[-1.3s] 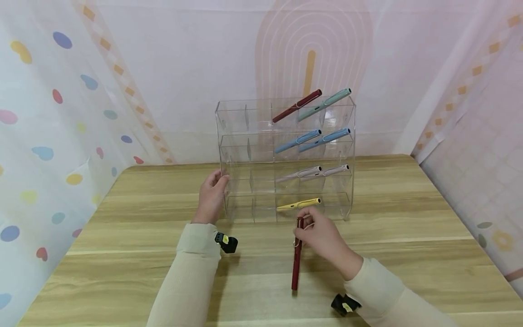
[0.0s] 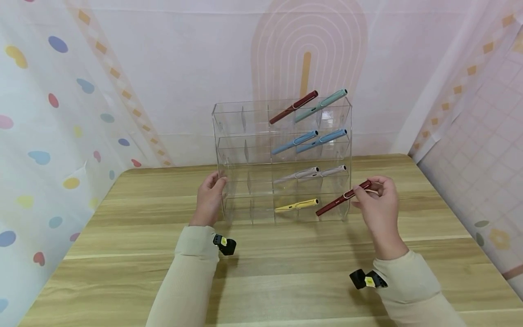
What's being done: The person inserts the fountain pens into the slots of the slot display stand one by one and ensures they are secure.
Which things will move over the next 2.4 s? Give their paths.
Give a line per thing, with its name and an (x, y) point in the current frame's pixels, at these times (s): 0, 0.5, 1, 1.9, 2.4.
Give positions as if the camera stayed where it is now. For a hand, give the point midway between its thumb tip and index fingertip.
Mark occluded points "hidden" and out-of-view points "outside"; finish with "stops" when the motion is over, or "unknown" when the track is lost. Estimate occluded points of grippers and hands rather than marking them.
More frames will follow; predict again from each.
glossy dark red fountain pen: (343, 198) (334, 194) (322, 199) (321, 203) (322, 204)
right hand: (346, 183) (338, 184) (325, 191) (322, 196) (322, 199)

